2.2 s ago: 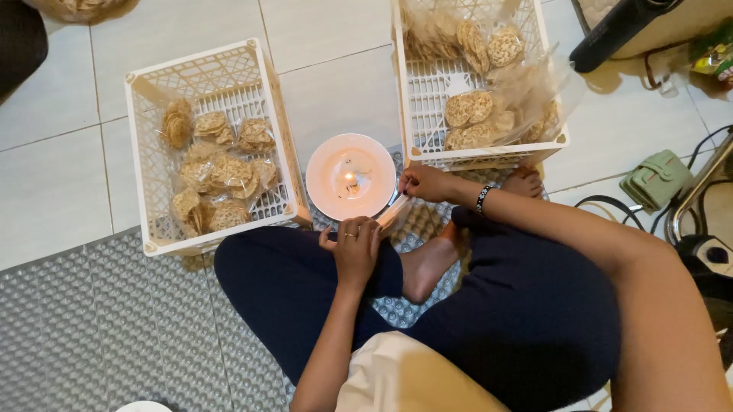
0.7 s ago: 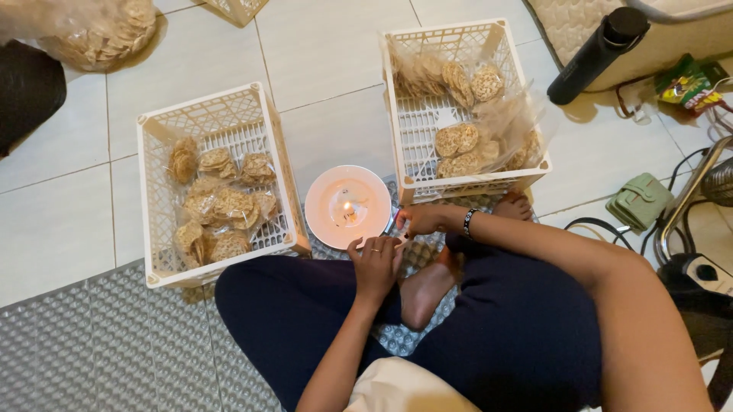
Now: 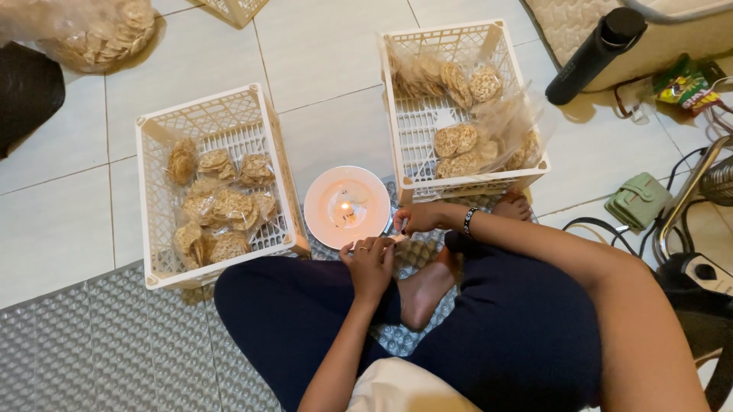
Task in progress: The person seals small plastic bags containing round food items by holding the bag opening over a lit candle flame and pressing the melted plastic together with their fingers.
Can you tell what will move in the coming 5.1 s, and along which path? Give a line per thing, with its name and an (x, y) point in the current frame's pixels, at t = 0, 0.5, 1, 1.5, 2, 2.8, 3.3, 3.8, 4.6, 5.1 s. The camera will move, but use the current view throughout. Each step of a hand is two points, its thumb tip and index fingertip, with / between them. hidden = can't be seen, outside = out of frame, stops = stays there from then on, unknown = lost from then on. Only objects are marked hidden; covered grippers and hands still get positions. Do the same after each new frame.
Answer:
left hand: (393, 247)/(392, 244) (388, 245)/(388, 243) (388, 246)/(385, 245) (382, 246)/(381, 245) (387, 246)/(381, 247) (383, 247)/(377, 245) (378, 238)/(377, 239) (379, 242)/(376, 240) stops
right hand: (409, 236)/(398, 231) (396, 247)/(398, 240) (391, 240)/(398, 236) (391, 238)/(398, 234) (391, 235)/(396, 232) (388, 224)/(388, 223) (390, 216)/(390, 216) (383, 226)/(385, 218) (382, 232)/(378, 228) (383, 233)/(378, 234)

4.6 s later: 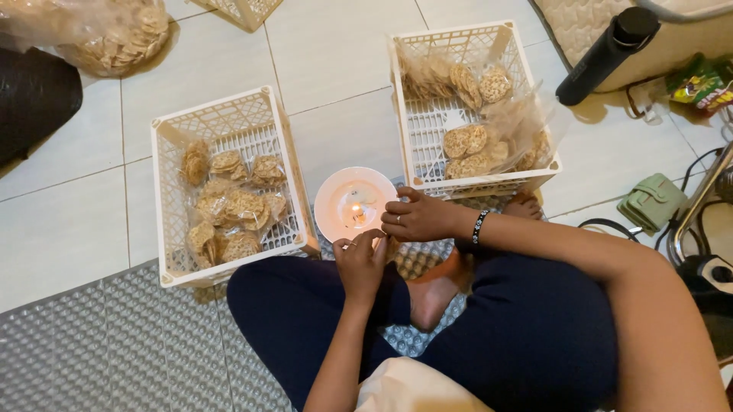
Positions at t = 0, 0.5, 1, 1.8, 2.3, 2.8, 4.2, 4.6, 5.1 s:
small clear plastic bag of round crackers: (391, 248) (392, 250) (392, 255) (374, 268) (388, 262) stops
left hand: (384, 237)/(382, 237) (385, 241)/(383, 240) (389, 245)/(388, 246) (364, 270)/(362, 270) (384, 248)/(383, 246) (389, 257)/(387, 258) (389, 259)/(387, 259) (383, 268)/(380, 266) (379, 258)/(379, 254)
right hand: (390, 226)/(386, 223) (391, 228)/(386, 229) (393, 236)/(390, 233) (418, 198)/(426, 196) (390, 238)/(387, 233) (395, 243)/(397, 239) (392, 247)/(393, 241) (405, 226)/(409, 222) (384, 250)/(385, 244)

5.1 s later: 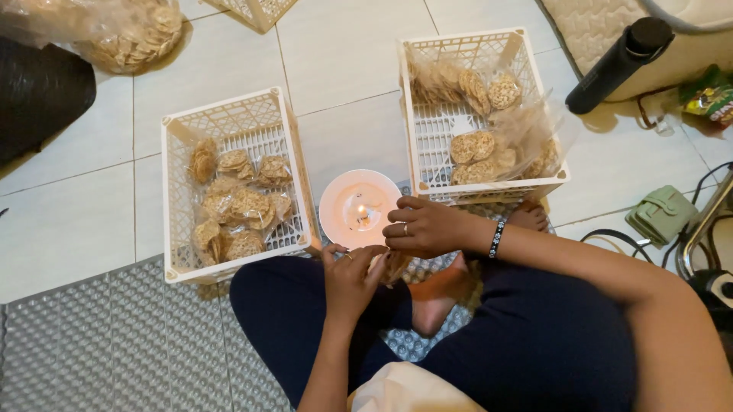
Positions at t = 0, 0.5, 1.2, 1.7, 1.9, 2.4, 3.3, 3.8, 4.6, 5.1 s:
small clear plastic bag of round crackers: (394, 264) (386, 253) (389, 248) (400, 225) (398, 242) (397, 246) (402, 249) (407, 257) (390, 242) (388, 241)
left hand: (384, 256)/(385, 252) (389, 258)/(379, 243) (370, 246)/(372, 247) (342, 256)/(341, 240) (381, 246)/(383, 233) (378, 243)/(378, 244) (401, 252)/(397, 240) (383, 243)/(387, 242) (371, 230)/(371, 231) (367, 229)/(367, 231)
right hand: (390, 247)/(391, 242) (392, 233)/(395, 233) (393, 231)/(397, 232) (410, 214)/(412, 216) (402, 224)/(406, 224) (399, 229)/(404, 231) (401, 231)/(405, 233) (395, 210)/(393, 201) (378, 215)/(378, 217) (377, 214)/(376, 214)

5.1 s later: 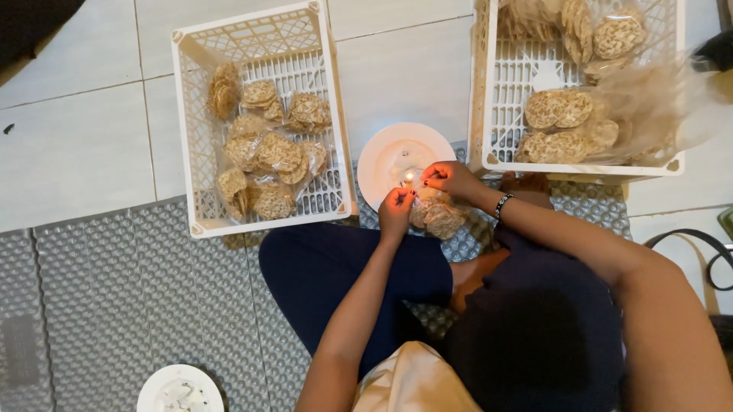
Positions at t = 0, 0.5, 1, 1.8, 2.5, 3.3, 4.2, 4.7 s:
right hand: (427, 181)/(425, 179) (426, 178)/(425, 178) (428, 177)/(433, 170) (425, 184)/(429, 177) (425, 186)/(429, 178) (426, 181)/(431, 174) (431, 174)/(435, 171) (433, 169)/(438, 165)

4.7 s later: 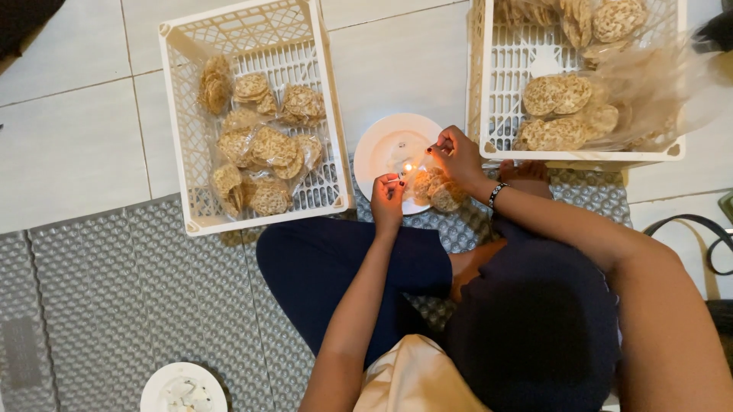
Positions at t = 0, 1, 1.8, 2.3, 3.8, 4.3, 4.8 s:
left hand: (402, 181)/(396, 177) (402, 193)/(394, 188) (402, 194)/(392, 189) (402, 193)/(392, 189) (402, 192)/(394, 191) (405, 190)/(396, 187) (429, 180)/(424, 177)
right hand: (432, 149)/(437, 145) (426, 157)/(432, 152) (425, 157)/(432, 152) (424, 156)/(431, 152) (425, 155)/(433, 149) (430, 154)/(436, 148) (447, 156)/(450, 148)

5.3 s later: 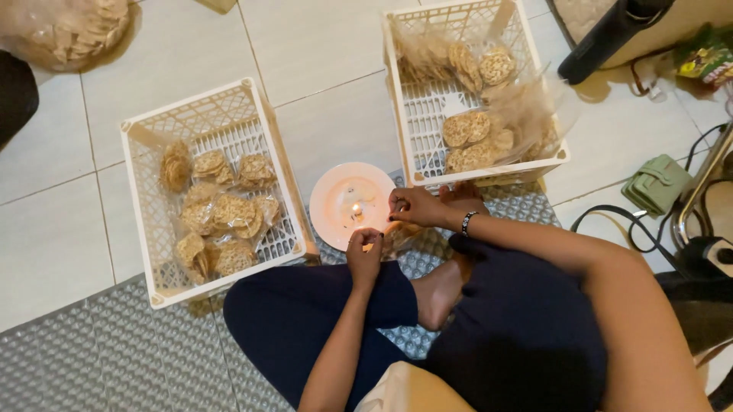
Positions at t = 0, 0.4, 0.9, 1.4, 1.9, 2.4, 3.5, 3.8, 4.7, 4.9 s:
left hand: (383, 235)/(378, 234) (383, 233)/(378, 230) (384, 230)/(382, 227) (391, 227)/(377, 214) (382, 226)/(378, 224) (386, 229)/(385, 229) (386, 240)/(387, 238) (388, 240)/(390, 238) (389, 238)/(387, 233) (390, 238)/(391, 232)
right hand: (394, 216)/(392, 209) (391, 222)/(389, 213) (390, 220)/(388, 213) (390, 220)/(388, 213) (390, 223)/(389, 215) (392, 223)/(387, 214) (396, 223)/(392, 222) (392, 231)/(394, 228) (400, 226)/(396, 223) (401, 221)/(401, 223)

